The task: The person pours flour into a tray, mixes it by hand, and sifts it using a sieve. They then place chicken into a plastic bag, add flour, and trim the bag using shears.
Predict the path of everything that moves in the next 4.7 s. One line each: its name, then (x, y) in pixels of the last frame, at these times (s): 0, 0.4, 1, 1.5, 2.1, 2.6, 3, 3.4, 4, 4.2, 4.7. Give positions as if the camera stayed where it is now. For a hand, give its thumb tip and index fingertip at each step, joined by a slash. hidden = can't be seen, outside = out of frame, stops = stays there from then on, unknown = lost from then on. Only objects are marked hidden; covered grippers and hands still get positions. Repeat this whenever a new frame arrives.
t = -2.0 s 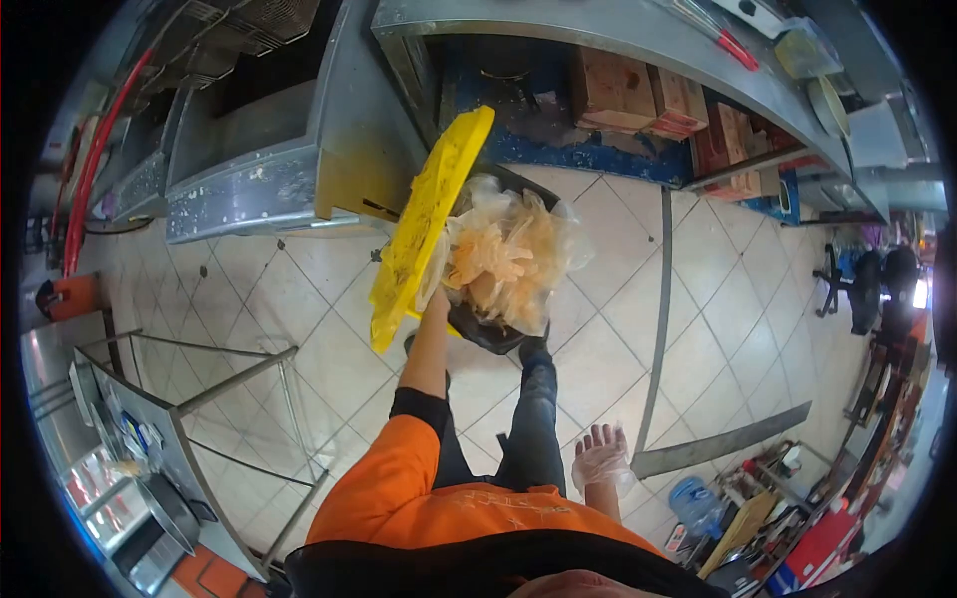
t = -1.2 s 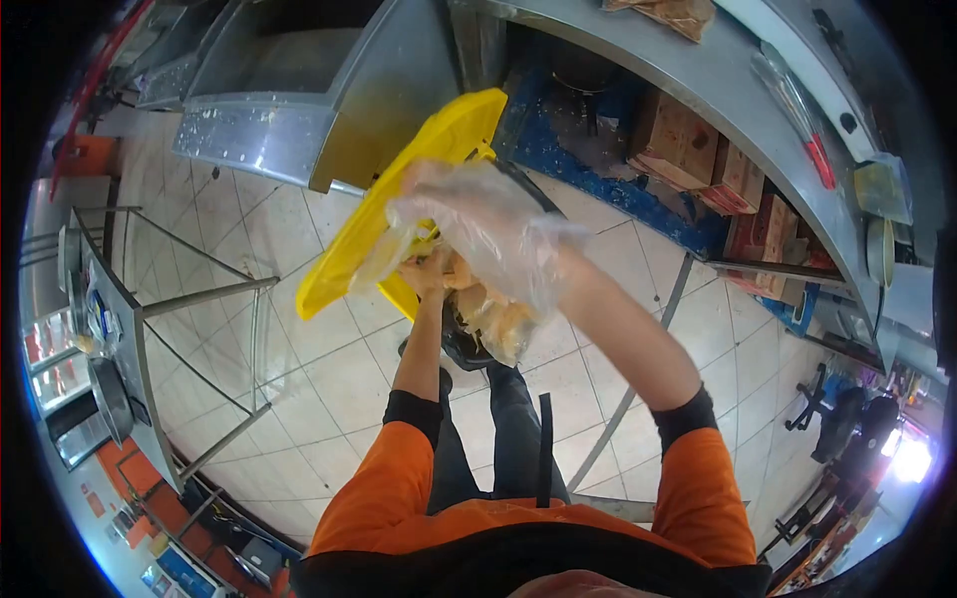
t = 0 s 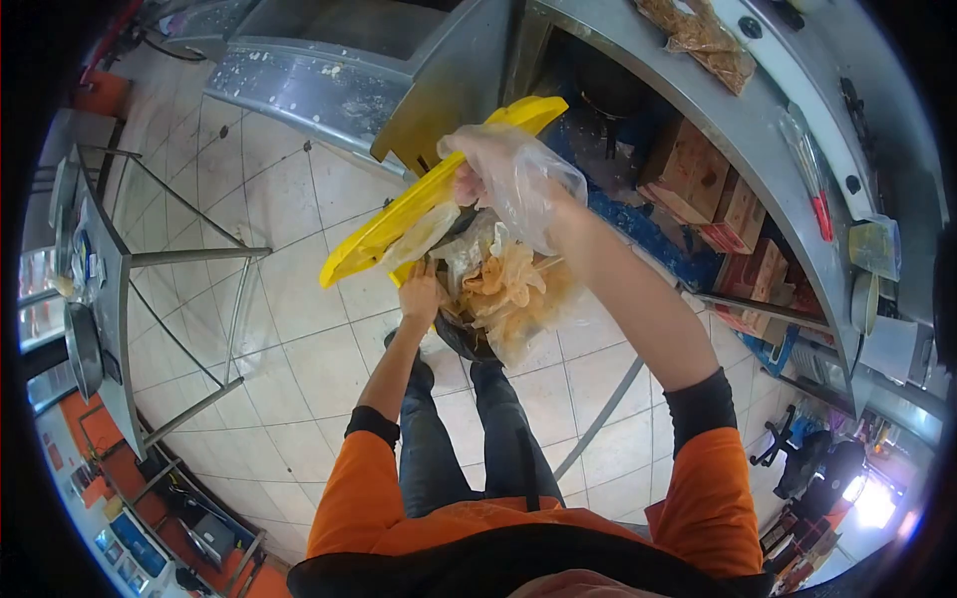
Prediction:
yellow trash bin with hinged lid: (471, 257) (460, 258) (441, 275) (356, 330) (337, 325) (275, 234) (223, 186) (198, 149) (159, 136) (145, 139) (146, 136)
left hand: (425, 288)/(426, 264) (417, 340)/(442, 338) (298, 289)/(324, 296) (316, 444)/(347, 442) (316, 459)/(330, 449) (192, 333)/(206, 328) (153, 245)/(156, 235) (130, 193)/(135, 183) (113, 170)/(116, 163) (103, 171)/(107, 162) (101, 166)/(105, 158)
right hand: (452, 146)/(451, 160) (431, 127)/(433, 135) (470, 228)/(444, 235) (241, 463)/(251, 432) (302, 368)/(315, 360) (188, 233)/(211, 231) (146, 145)/(152, 147) (140, 113)/(145, 113) (113, 110)/(116, 106) (101, 110)/(104, 111) unknown

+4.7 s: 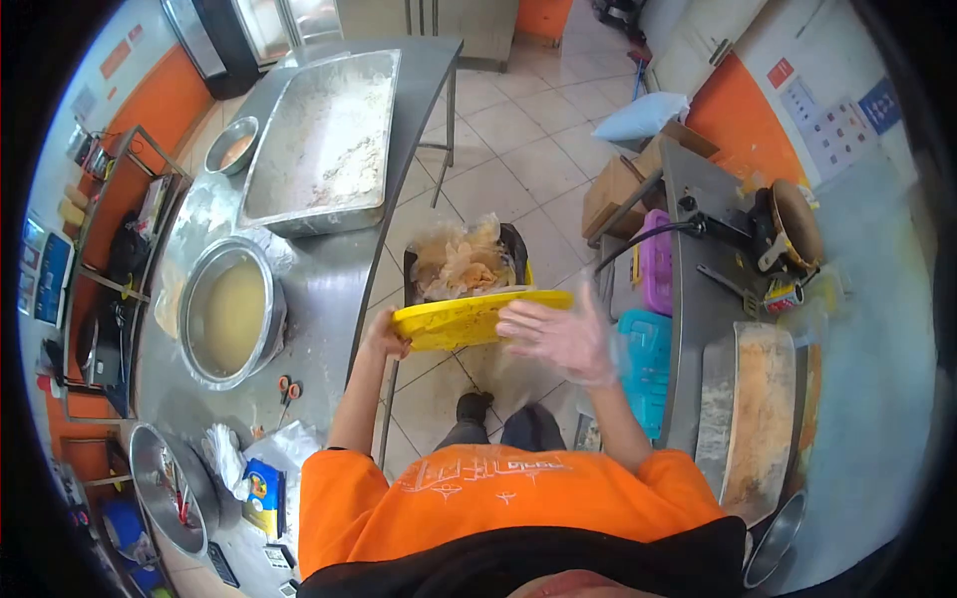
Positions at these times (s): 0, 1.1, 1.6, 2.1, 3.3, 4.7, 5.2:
left hand: (394, 308)/(410, 312) (449, 292)/(418, 316) (448, 298)/(438, 314) stops
right hand: (575, 285)/(518, 310) (361, 180)/(334, 173) (362, 185)/(330, 205) (346, 127)/(338, 146) (355, 181)/(341, 194) (293, 169)/(300, 175) (296, 213)/(293, 216)

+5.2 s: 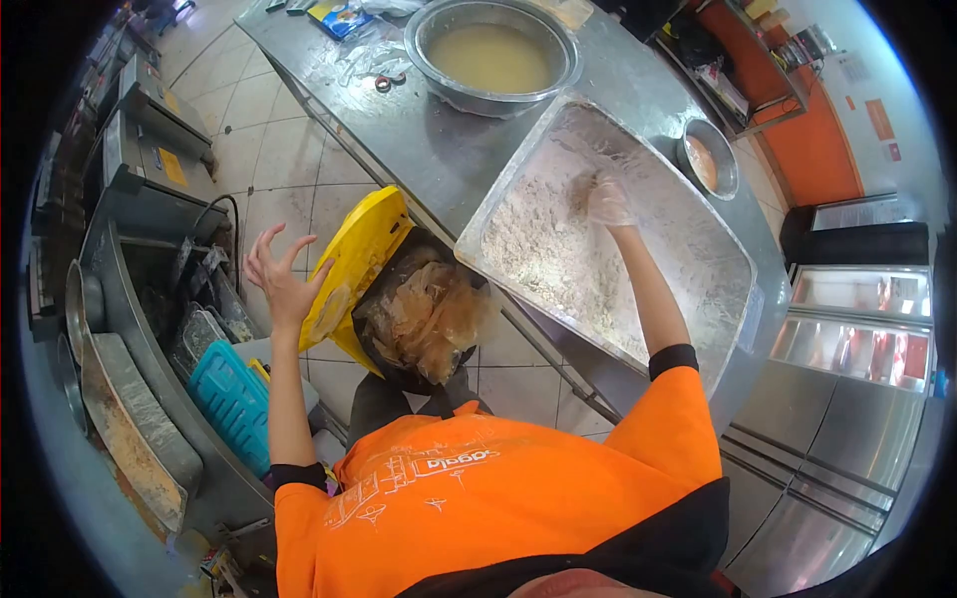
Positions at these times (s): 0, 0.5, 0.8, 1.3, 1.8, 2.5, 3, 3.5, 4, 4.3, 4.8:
right hand: (586, 188)/(587, 184) (541, 187)/(546, 189) (537, 186)/(541, 183) (542, 211)/(541, 204) (556, 212)/(563, 207) (566, 182)/(577, 186) (434, 296)/(429, 281) (526, 242)/(524, 205) (656, 238)/(649, 225) (548, 299)/(530, 270) (655, 223)/(632, 222)

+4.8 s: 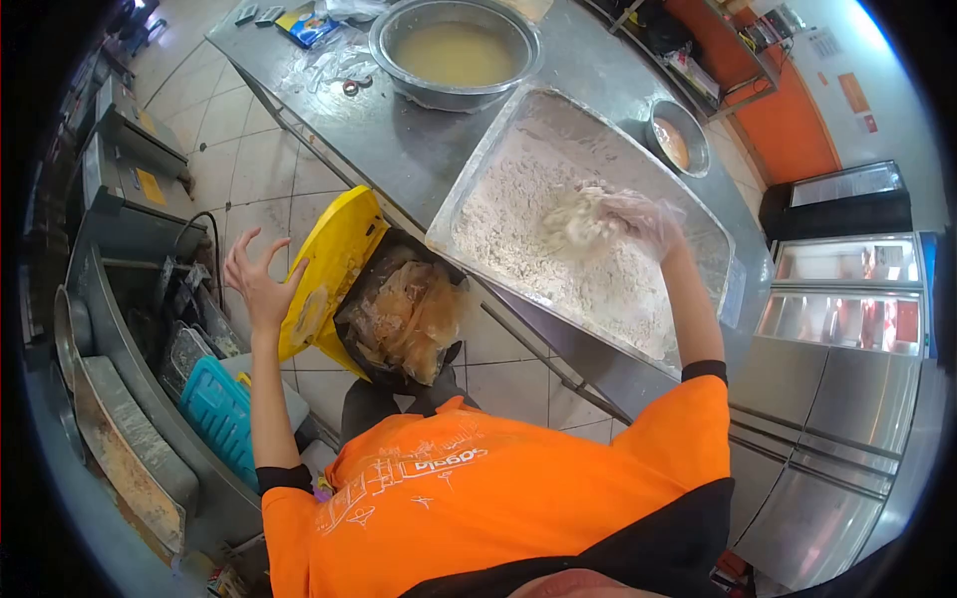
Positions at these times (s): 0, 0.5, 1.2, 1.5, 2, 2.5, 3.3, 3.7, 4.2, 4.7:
right hand: (624, 200)/(602, 202) (537, 233)/(534, 229) (549, 192)/(525, 187) (550, 214)/(548, 203) (513, 258)/(499, 236) (522, 259)/(486, 238) (546, 220)/(530, 204) (598, 193)/(596, 189) (561, 197)/(561, 188) (582, 222)/(585, 213)

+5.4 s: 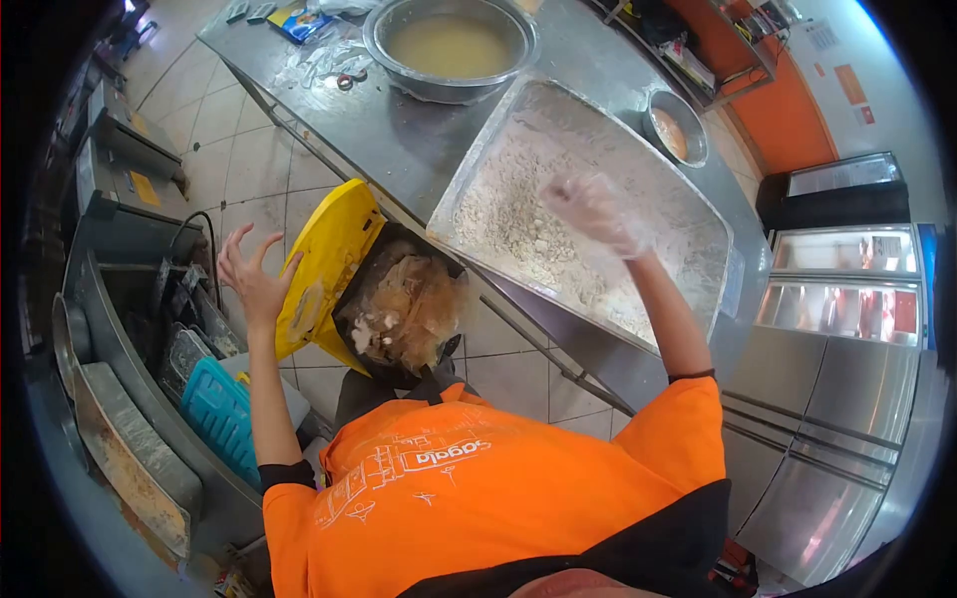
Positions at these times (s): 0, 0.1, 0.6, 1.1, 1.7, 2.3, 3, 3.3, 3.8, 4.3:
yellow trash bin with hinged lid: (377, 292) (377, 292) (377, 292) (377, 292) (377, 292) (377, 292) (377, 292) (377, 292) (360, 311) (346, 298)
right hand: (543, 212)/(534, 201) (542, 231)/(535, 215) (590, 179)/(593, 190) (595, 196)/(591, 205) (407, 325)/(407, 302) (473, 358)/(470, 330) (444, 365)/(428, 348) (454, 390)/(435, 372) (337, 337)/(335, 326) (319, 245)/(324, 239)

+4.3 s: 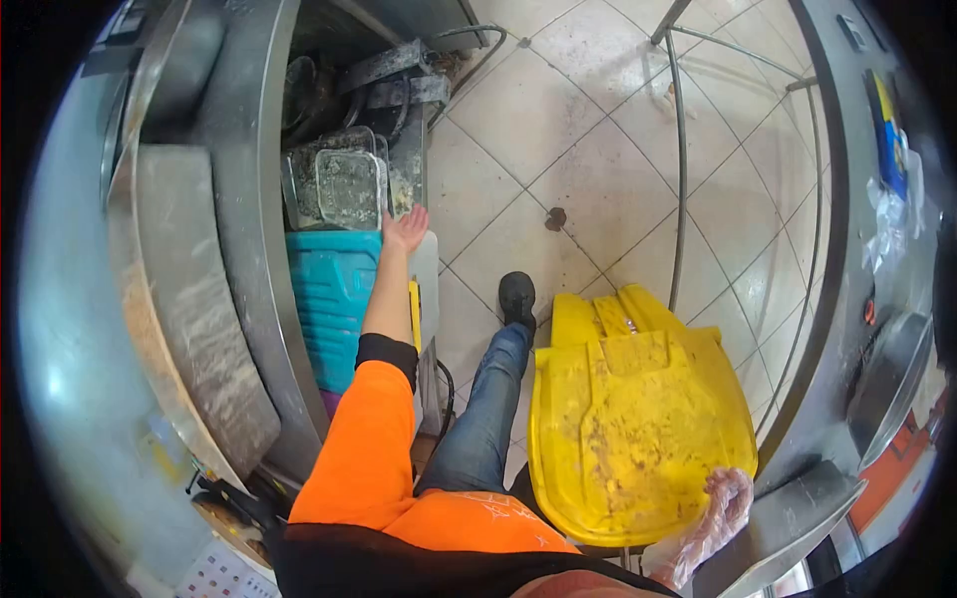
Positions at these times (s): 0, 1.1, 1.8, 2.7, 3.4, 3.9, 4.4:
clear rectangular plastic basket: (350, 188) (470, 207) (344, 201) (338, 179) hidden hidden hidden
round metal sieve: (304, 93) hidden hidden (295, 81) (323, 60) (732, 547) outside
left hand: (382, 207)/(406, 205) (476, 272)/(483, 260) (353, 225)/(377, 212) (318, 80)/(314, 93) (341, 78)/(337, 67) (639, 520)/(652, 538) outside
right hand: (722, 484)/(727, 477) (699, 521)/(712, 511) (730, 570)/(748, 563) (749, 495)/(766, 486) (732, 537)/(738, 527) outside/(712, 577) outside

